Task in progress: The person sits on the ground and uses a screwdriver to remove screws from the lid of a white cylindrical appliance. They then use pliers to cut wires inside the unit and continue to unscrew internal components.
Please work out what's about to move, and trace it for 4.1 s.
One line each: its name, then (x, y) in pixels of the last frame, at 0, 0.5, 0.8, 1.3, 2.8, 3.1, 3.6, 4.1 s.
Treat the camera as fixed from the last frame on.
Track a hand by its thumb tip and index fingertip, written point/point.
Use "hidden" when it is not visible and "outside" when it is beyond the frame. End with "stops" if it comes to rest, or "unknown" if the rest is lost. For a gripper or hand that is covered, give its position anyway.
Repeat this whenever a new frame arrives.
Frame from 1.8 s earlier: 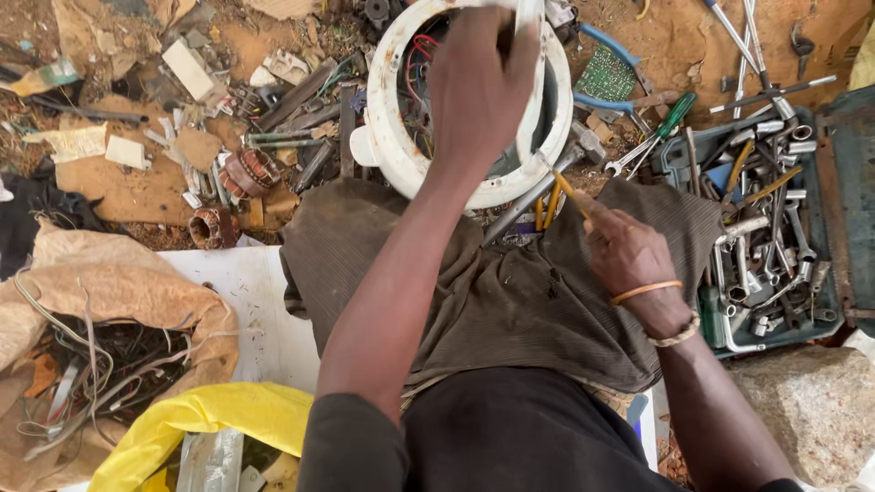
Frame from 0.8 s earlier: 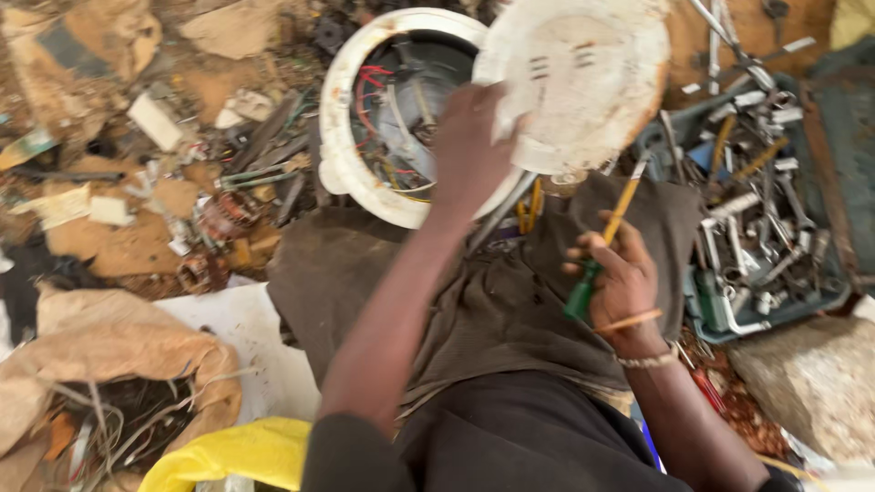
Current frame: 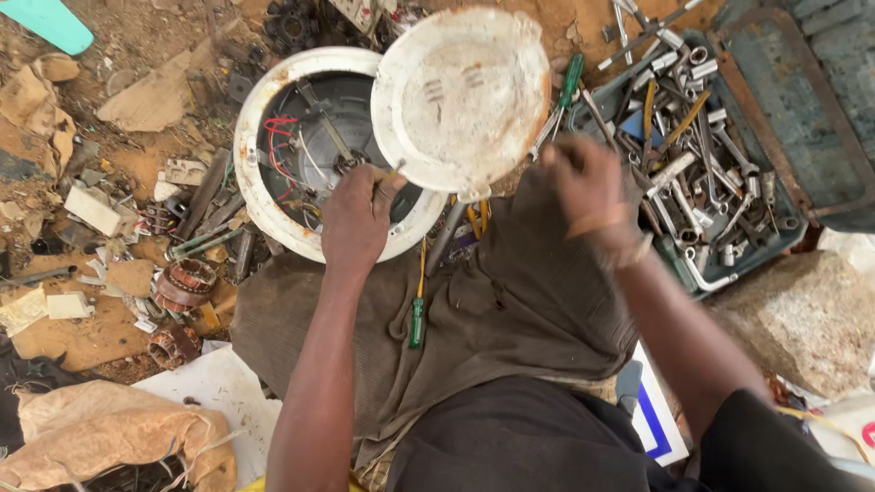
round white metal lid: (461, 98) (450, 95) (452, 100) (446, 110) (426, 119) (428, 119) (416, 101) (416, 101)
white cylindrical appliance body: (342, 154) (344, 153) (345, 155) (339, 156) (323, 165) (324, 164) (319, 168) (334, 158)
blue-handled cutting pliers: hidden hidden hidden (672, 122) (439, 238) (443, 233) (467, 238) (560, 132)
left hand: (402, 178)/(381, 185) (428, 193)/(394, 189) (431, 190)/(395, 190) (400, 189)/(389, 168) (397, 192)/(390, 188) (397, 192)/(391, 189) (374, 186)/(366, 178) (303, 157)/(282, 143)
right hand: (542, 156)/(543, 152) (507, 102)/(508, 95) (534, 54)/(538, 45) (714, 111)/(729, 63) (500, 285)/(466, 234) (484, 270)/(466, 241) (495, 273)/(483, 246) (567, 128)/(553, 130)

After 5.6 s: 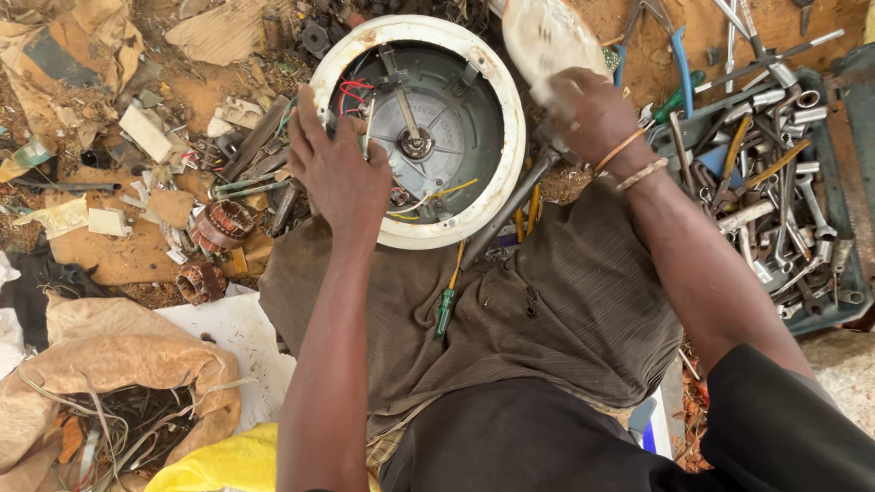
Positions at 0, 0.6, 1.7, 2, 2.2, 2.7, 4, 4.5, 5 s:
round white metal lid: (554, 48) (439, 245) outside hidden hidden hidden hidden hidden hidden
white cylindrical appliance body: (414, 131) (361, 166) (361, 166) (407, 139) (407, 138) (409, 132) (411, 130) (415, 130) (410, 138)
blue-handled cutting pliers: (649, 30) (649, 30) (649, 30) (649, 30) (649, 30) (649, 30) (491, 83) (475, 81) (548, 108)
left hand: (371, 149)/(358, 135) (397, 185)/(382, 150) (365, 190)/(331, 165) (406, 123)/(354, 85) (382, 139)/(340, 106) (368, 151)/(339, 119) (392, 130)/(381, 139) (388, 130)/(385, 136) (455, 174)/(426, 156)
right hand: (566, 116)/(565, 79) (561, 216)/(564, 185) (478, 322)/(473, 311) (507, 292)/(505, 280) (596, 143)/(595, 141) (681, 70)/(683, 60) (582, 73)/(532, 33) (555, 95)/(508, 36) (643, 130)/(607, 58)

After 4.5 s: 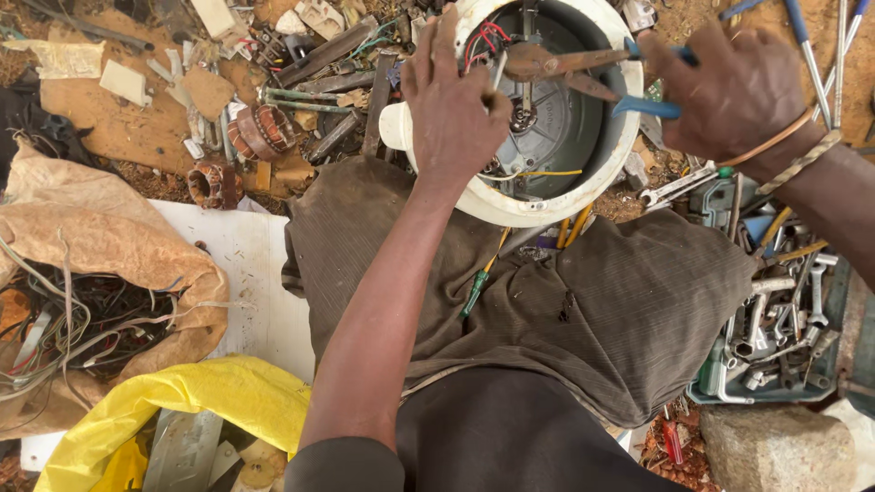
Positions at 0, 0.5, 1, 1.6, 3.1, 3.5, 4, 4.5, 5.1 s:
blue-handled cutting pliers: (599, 75) (656, 128) (643, 160) (631, 155) (582, 158) (585, 159) (553, 145) (569, 159) (628, 157)
left hand: (488, 93)/(480, 98) (545, 161)/(516, 133) (495, 156)/(477, 151) (504, 155)/(484, 153) (469, 54)/(470, 33) (470, 52)/(465, 24) (468, 51)/(463, 26) (468, 52)/(469, 28) (489, 57)/(451, 16)
right hand: (665, 118)/(647, 43) (728, 180)/(729, 100) (717, 212)/(703, 126) (686, 209)/(684, 132) (657, 196)/(631, 121) (694, 185)/(634, 116) (606, 166)/(582, 90) (642, 204)/(621, 117) (646, 225)/(687, 138)

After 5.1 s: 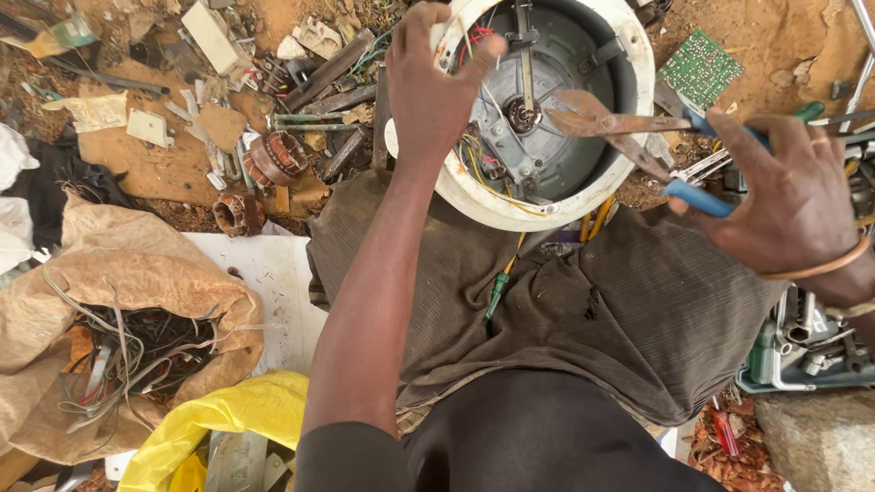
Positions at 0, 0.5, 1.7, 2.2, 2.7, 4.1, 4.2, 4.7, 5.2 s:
white cylindrical appliance body: (530, 104) (522, 107) (530, 114) (534, 109) (534, 114) (527, 108) (526, 106) (524, 109) (517, 115)
blue-handled cutting pliers: (649, 139) (682, 201) (543, 164) (565, 144) (532, 135) (817, 109) (831, 94) outside (870, 48)
left hand: (489, 54)/(445, 17) (433, 116)/(431, 13) (460, 154)/(414, 50) (464, 146)/(420, 49) (462, 148)/(420, 51) (454, 103)/(407, 34) (455, 113)/(411, 33) (443, 102)/(412, 25) (437, 97)/(405, 26)
right hand: (674, 212)/(714, 114) (642, 247)/(704, 176) (595, 134)/(558, 90) (653, 174)/(639, 83) (604, 161)/(604, 96) (771, 134)/(805, 112) (780, 115)/(810, 102) (803, 61)/outside (815, 58)/outside

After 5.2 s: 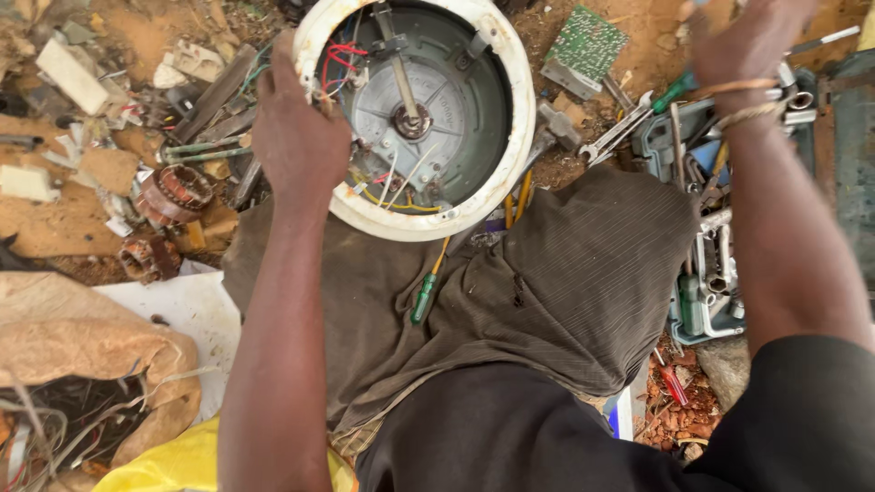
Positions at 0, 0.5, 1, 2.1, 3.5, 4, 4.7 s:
white cylindrical appliance body: (413, 112) (419, 111) (420, 95) (423, 99) (423, 99) (427, 100) (432, 102)
green-handled screwdriver with yellow shaft: (435, 272) (433, 276) (465, 266) (543, 106) (468, 84) (534, 76) (544, 53)
blue-handled cutting pliers: (705, 5) (673, 21) stops
left hand: (327, 105)/(272, 37) (328, 94)/(274, 35) (339, 88)/(286, 22) (347, 85)/(293, 22) (342, 95)/(292, 33) (345, 94)/(309, 46) (355, 90)/(323, 43)
right hand: (693, 15)/outside (420, 310)/(431, 290) (461, 302)/(473, 271) (580, 109)/(588, 100) (494, 99)/(515, 63) (561, 78)/(563, 61) (575, 52)/(582, 32)

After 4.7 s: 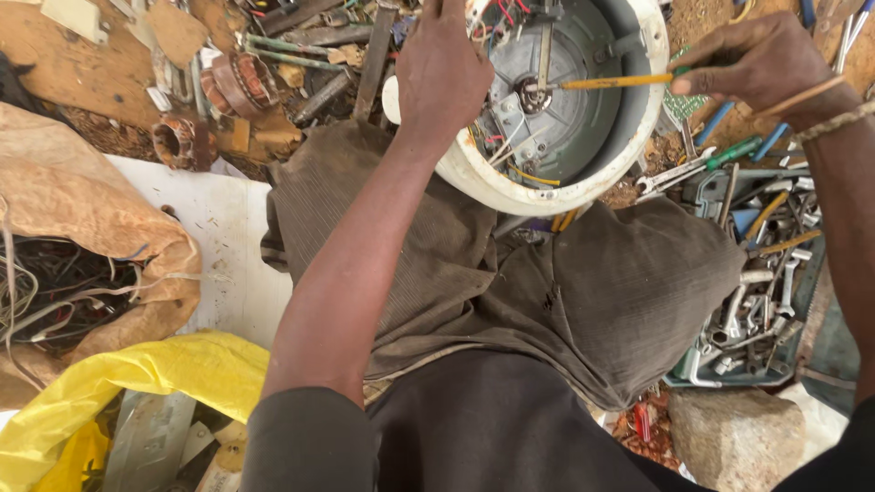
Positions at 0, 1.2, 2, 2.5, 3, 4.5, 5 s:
white cylindrical appliance body: (539, 87) (540, 84) (512, 90) (512, 91) (521, 93) (514, 96) (529, 97)
green-handled screwdriver with yellow shaft: (656, 79) (753, 126) (771, 105) (760, 102) (748, 104) (689, 106) (689, 106)
green-handled screwdriver with steel shaft: (719, 159) (719, 159) (719, 159) (719, 159) (719, 159) (709, 167) (785, 149)
left hand: (468, 48)/outside (466, 45)/outside (438, 38)/outside (435, 35)/outside (444, 47)/outside (439, 42)/outside (458, 47)/outside
right hand: (677, 89)/(687, 74) (756, 134)/(753, 132) (766, 95)/(760, 99) (749, 96)/(754, 95) (721, 105)/(740, 98) (702, 150)/(739, 144) (792, 148)/(810, 133)

